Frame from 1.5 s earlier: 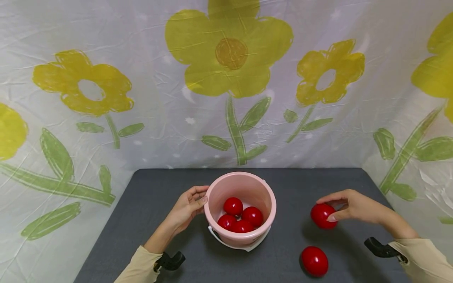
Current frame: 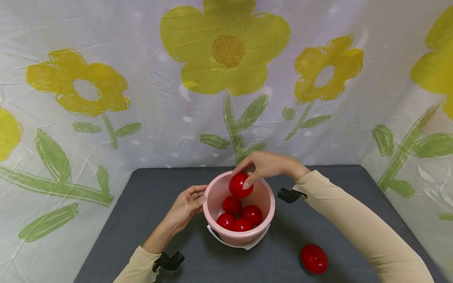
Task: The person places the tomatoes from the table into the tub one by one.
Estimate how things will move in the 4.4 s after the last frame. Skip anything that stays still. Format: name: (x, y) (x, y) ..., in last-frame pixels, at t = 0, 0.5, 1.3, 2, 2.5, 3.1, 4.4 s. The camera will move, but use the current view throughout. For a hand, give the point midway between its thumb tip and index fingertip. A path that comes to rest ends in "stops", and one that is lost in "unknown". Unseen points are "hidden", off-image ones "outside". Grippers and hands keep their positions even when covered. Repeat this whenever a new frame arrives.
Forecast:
red tomato: (241, 186) (228, 199) (225, 205) stops
right hand: (233, 182) (218, 195) (216, 195) (253, 180) (287, 203) (305, 233) (305, 241)

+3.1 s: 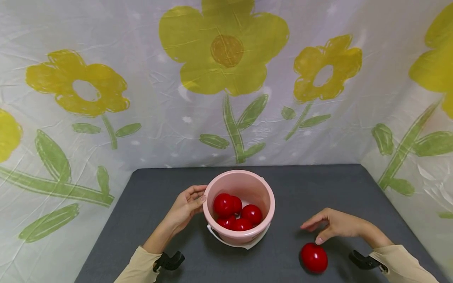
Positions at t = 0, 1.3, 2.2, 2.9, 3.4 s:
red tomato: (314, 258) (312, 250) (296, 201) (255, 188) (244, 193)
right hand: (305, 233) (305, 240) (287, 194) (246, 182) (235, 187)

